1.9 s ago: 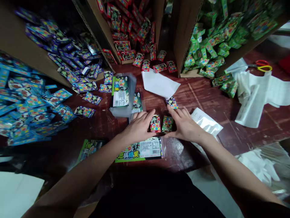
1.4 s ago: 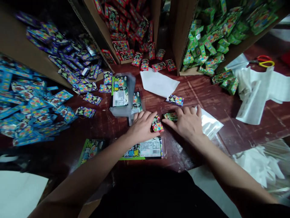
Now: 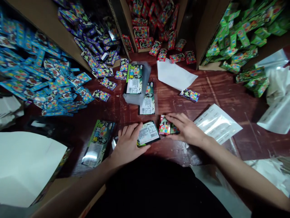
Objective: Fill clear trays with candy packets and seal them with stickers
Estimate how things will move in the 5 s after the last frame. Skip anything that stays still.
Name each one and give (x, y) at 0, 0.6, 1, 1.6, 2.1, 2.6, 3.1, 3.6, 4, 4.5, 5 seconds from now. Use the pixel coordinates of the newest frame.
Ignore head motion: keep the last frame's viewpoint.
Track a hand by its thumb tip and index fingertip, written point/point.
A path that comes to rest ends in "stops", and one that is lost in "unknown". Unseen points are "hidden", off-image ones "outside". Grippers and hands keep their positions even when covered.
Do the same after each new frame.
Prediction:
green candy packet: (174, 127) (169, 135) hidden hidden hidden hidden hidden hidden hidden hidden hidden
clear tray with printed card: (137, 136) (145, 135) (159, 126) (161, 136) (161, 137) (162, 139) (172, 138) (171, 135) stops
sticker sheet: (217, 126) (217, 126) (217, 126) (217, 126) (217, 126) (217, 126) (218, 123) (227, 114) (219, 110) (212, 115) (213, 114)
left hand: (147, 144)/(143, 124) (152, 147)/(152, 124) (166, 127)/(155, 105) (155, 116)/(158, 114) (157, 114)/(160, 112) (162, 115)/(161, 116) (190, 115)/(189, 114) (230, 103)/(225, 102) (221, 92)/(209, 98) (213, 119)/(215, 116) (213, 117)/(218, 114)
right hand: (169, 136)/(165, 116) (174, 145)/(166, 125) (175, 122)/(173, 110) (173, 119)/(173, 107) (172, 121)/(171, 111) (173, 116)/(171, 118) (223, 120)/(236, 108) (250, 113)/(244, 114) (240, 103)/(231, 107) (231, 110)/(228, 111) (232, 109)/(228, 111)

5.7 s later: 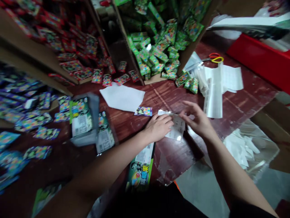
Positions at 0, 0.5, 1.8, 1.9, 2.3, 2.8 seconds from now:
clear tray with printed card: (140, 167) (140, 170) (133, 180) (131, 180) (124, 152) (143, 181)
left hand: (172, 129)/(174, 125) (137, 148)/(138, 146) (131, 162)/(129, 155) (128, 164)/(124, 157) (94, 173)/(91, 156) (123, 164)/(115, 157)
right hand: (181, 116)/(182, 102) (152, 145)/(152, 124) (136, 157)/(131, 136) (134, 160)/(131, 135) (140, 156)/(158, 129) unknown

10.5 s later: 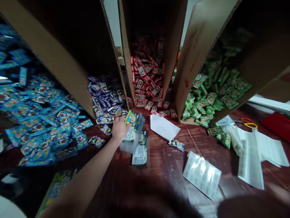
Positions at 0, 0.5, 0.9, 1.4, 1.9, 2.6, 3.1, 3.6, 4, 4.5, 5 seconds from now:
clear tray with printed card: (131, 127) (133, 153) (136, 167) (144, 193) (148, 179) (150, 177) stops
blue candy packet: hidden hidden hidden hidden (82, 145) (83, 143) (92, 143) (172, 169) (171, 169) (170, 166) (170, 166)
purple candy packet: (97, 142) (97, 142) (97, 142) (97, 142) (97, 142) (97, 142) (121, 141) (183, 173) (180, 173) (181, 168) (181, 168)
red candy packet: (164, 113) (164, 113) (164, 113) (164, 113) (164, 113) (164, 113) (164, 113) (164, 113) (164, 113) (164, 113) (175, 132)
green candy packet: (215, 131) (215, 131) (215, 131) (215, 131) (215, 131) (215, 131) (215, 131) (215, 131) (215, 131) (218, 128) (197, 177)
left hand: (130, 124)/(126, 120) (132, 146)/(134, 140) (134, 165)/(138, 155) (145, 196)/(147, 183) (138, 171)/(136, 161) (88, 152)/(88, 133) (96, 151)/(98, 131) (171, 183)/(179, 153) (171, 186)/(177, 152) (167, 111)/(166, 107) (170, 111)/(167, 104)

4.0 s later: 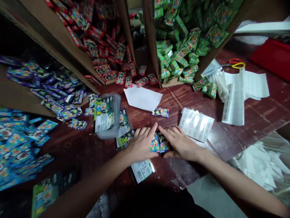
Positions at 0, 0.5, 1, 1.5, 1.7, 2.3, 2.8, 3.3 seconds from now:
clear tray with printed card: (136, 157) (136, 157) (136, 157) (136, 157) (136, 157) (136, 157) (137, 161) (117, 166)
red candy packet: (142, 82) (142, 82) (156, 101) (180, 135) (185, 139) (183, 144) (178, 141) (172, 139)
green candy packet: (200, 84) (201, 82) (182, 139) (193, 142) (205, 148) (195, 147) (189, 146) (184, 144)
left hand: (159, 155)/(158, 124) (137, 79)/(136, 75) (145, 79)/(139, 71) (187, 136)/(184, 126) (196, 146)/(186, 132) (174, 160)/(183, 130) (133, 177)/(153, 167) (127, 174)/(127, 151)
right hand: (165, 157)/(160, 126) (198, 81)/(206, 75) (189, 148)/(182, 136) (192, 153)/(191, 131) (204, 159)/(203, 141) (198, 161)/(195, 134) (163, 164)/(158, 135) (148, 156)/(144, 136)

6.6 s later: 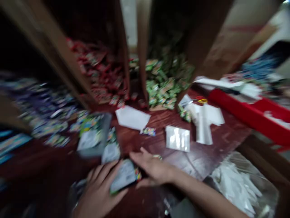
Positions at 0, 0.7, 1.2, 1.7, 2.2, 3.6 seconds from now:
clear tray with printed card: (116, 179) (109, 193) (115, 179) (123, 167) (125, 195) (133, 187)
red candy packet: (137, 174) (135, 182) hidden hidden hidden hidden
green candy packet: hidden (141, 181) (138, 167) hidden hidden hidden
left hand: (125, 181)/(125, 163) (120, 209)/(121, 173) (126, 187)/(126, 163) (135, 173)/(125, 150) (121, 179)/(122, 165) (129, 162)/(129, 162)
right hand: (136, 194)/(129, 156) (147, 194)/(137, 171) (141, 176)/(133, 165) (136, 164)/(136, 153) (133, 169)/(133, 161) (155, 147)/(153, 141)

